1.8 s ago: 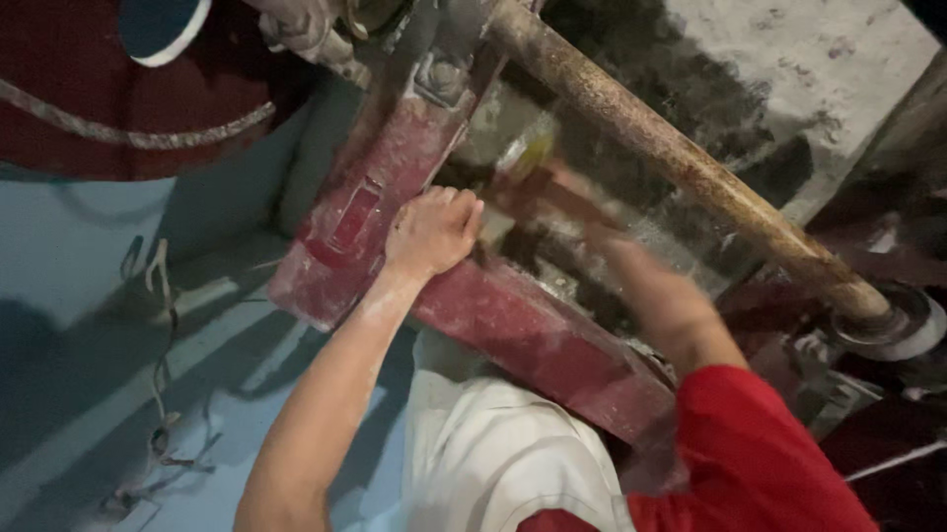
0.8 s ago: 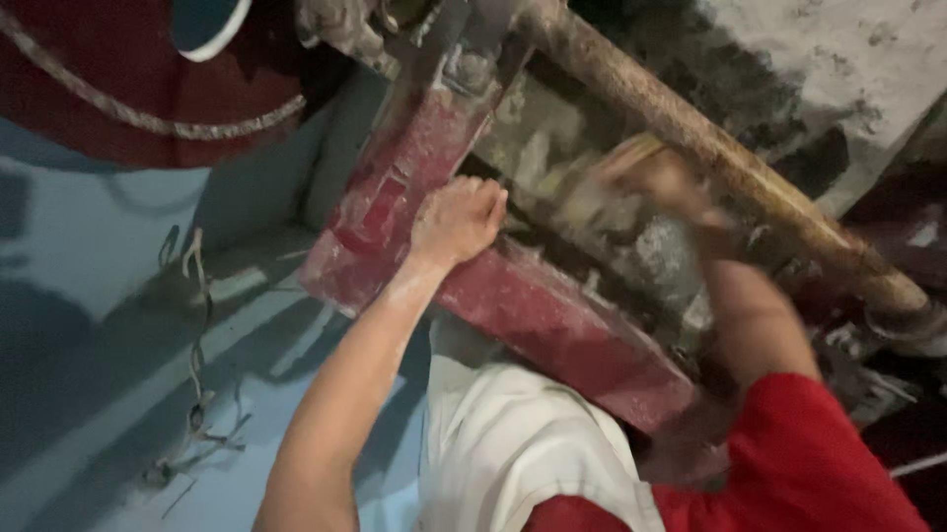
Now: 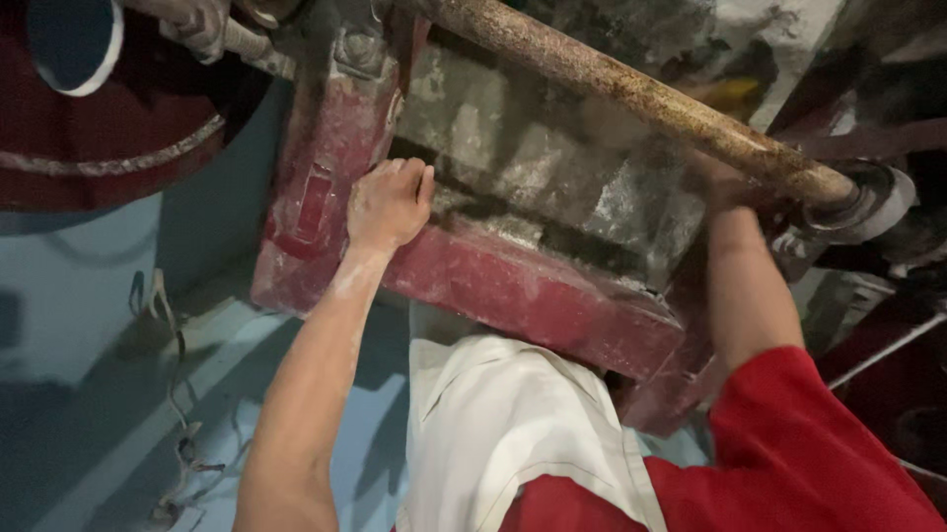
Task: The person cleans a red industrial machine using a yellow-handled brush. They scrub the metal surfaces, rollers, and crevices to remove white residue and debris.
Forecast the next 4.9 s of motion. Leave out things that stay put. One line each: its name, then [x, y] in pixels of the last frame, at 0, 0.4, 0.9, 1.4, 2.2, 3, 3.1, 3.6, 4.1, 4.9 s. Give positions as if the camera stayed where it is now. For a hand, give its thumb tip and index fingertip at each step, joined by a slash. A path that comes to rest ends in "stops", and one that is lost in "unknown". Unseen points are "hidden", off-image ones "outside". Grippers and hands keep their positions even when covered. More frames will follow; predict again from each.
yellow-handled paintbrush: [710, 106] [767, 78] [760, 89] [725, 128] [674, 186] [572, 153] [617, 163] [591, 283] [662, 325] [687, 182]
left hand: [430, 169]/[416, 179] [433, 170]/[422, 177] [432, 166]/[424, 174] [430, 171]/[417, 176] [414, 182]/[402, 183] [418, 178]/[400, 178] [423, 180]/[406, 175] [496, 217]/[506, 191] [636, 345]/[676, 322] [725, 163]/[724, 168]
right hand: [673, 127]/[677, 106] [723, 101]/[736, 79] [722, 111]/[737, 89] [707, 115]/[723, 92] [666, 187]/[673, 176] [580, 141]/[574, 121] [622, 150]/[619, 128] [557, 307]/[564, 304] [624, 343]/[652, 324] [616, 506]/[616, 495]

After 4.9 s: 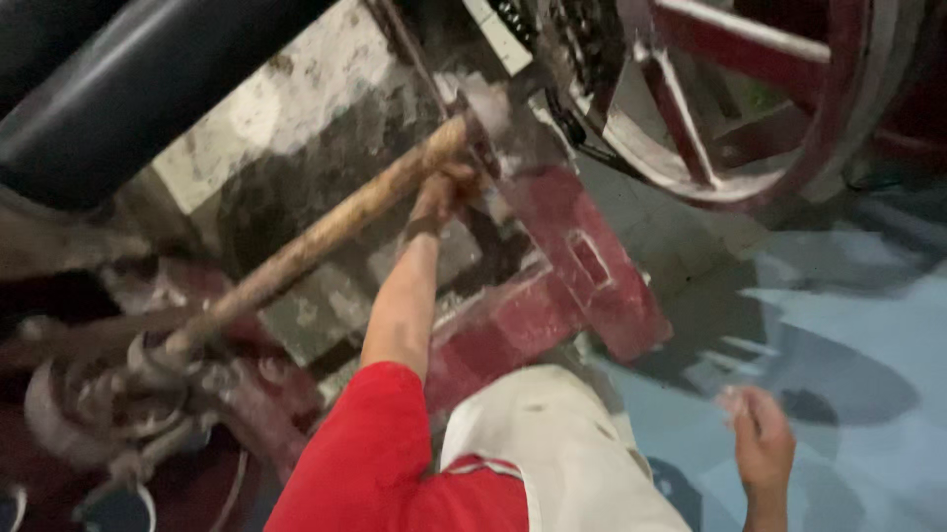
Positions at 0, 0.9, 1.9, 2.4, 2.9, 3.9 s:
yellow-handled paintbrush: [456, 180] [398, 220] [572, 99] [620, 115] [567, 129] [556, 43]
left hand: [456, 146]/[461, 146] [414, 210]/[406, 212] [526, 360]/[517, 323] [464, 329]/[457, 298] [464, 324]/[461, 294] [453, 312]/[448, 280]
right hand: [737, 402]/[734, 391] [658, 353]/[661, 334] [575, 94]/[582, 89] [590, 125]/[599, 113] [567, 141]/[566, 126] [545, 71]/[546, 50]

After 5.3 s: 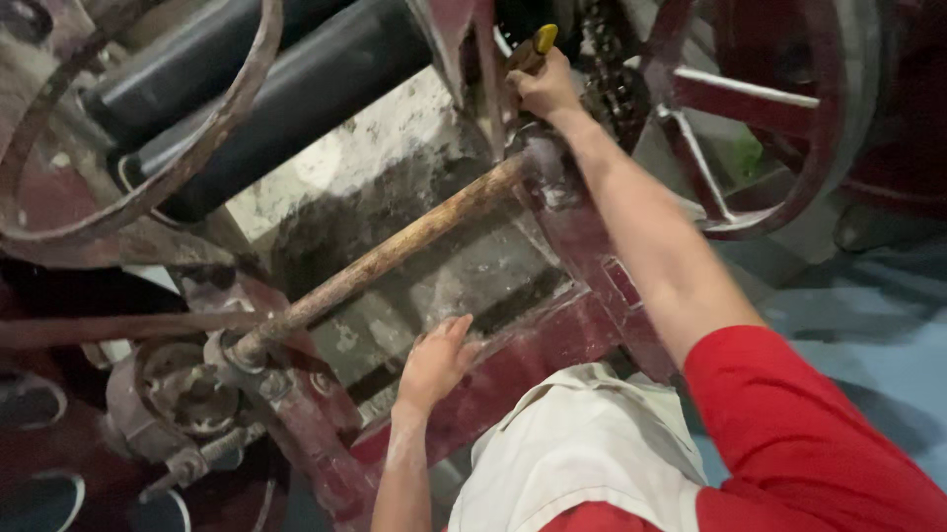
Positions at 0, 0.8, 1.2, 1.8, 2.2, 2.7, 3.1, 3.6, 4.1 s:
yellow-handled paintbrush: [530, 56] [528, 249] [504, 244] [677, 287] [641, 229] [625, 212] [649, 168] [672, 188] [654, 189]
left hand: [475, 346]/[466, 316] [477, 361]/[465, 326] [498, 363]/[488, 327] [501, 343]/[491, 302] [533, 363]/[517, 319] [565, 375]/[535, 344] [586, 385]/[555, 351] [545, 409]/[518, 374] [535, 432]/[507, 396]
right hand: [506, 57]/[509, 45] [529, 262]/[527, 253] [508, 258]/[499, 244] [676, 295]/[686, 282] [642, 236]/[633, 233] [605, 217]/[602, 215] [641, 205]/[635, 187] [660, 219]/[648, 212] [627, 211]/[623, 211]

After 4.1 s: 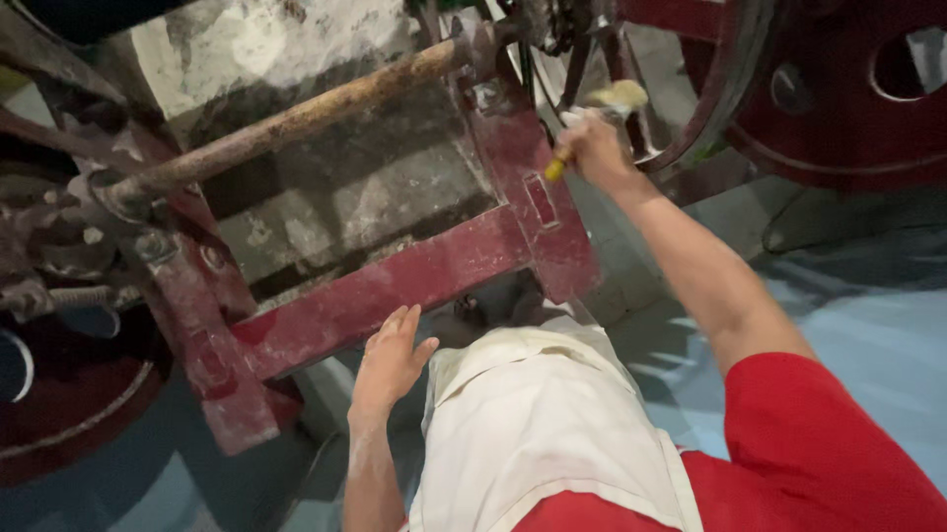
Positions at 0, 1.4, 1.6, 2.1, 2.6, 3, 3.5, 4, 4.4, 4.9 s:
yellow-handled paintbrush: [592, 124] [559, 135] [564, 136] [585, 146] [596, 207] [668, 266] [591, 169] [661, 230] [638, 224] [616, 218]
left hand: [434, 341]/[412, 305] [444, 327]/[416, 299] [448, 321]/[422, 292] [443, 328]/[420, 295] [442, 330]/[422, 292] [451, 331]/[433, 292] [557, 294]/[534, 256] [598, 292]/[571, 258] [551, 303]/[522, 276] [503, 367]/[484, 365]
right hand: [564, 144]/[560, 143] [550, 142]/[541, 138] [556, 154]/[553, 144] [576, 152]/[570, 141] [587, 211]/[596, 213] [648, 263]/[651, 257] [579, 196]/[574, 167] [645, 230]/[649, 227] [641, 220]/[641, 215] [594, 208]/[588, 199]

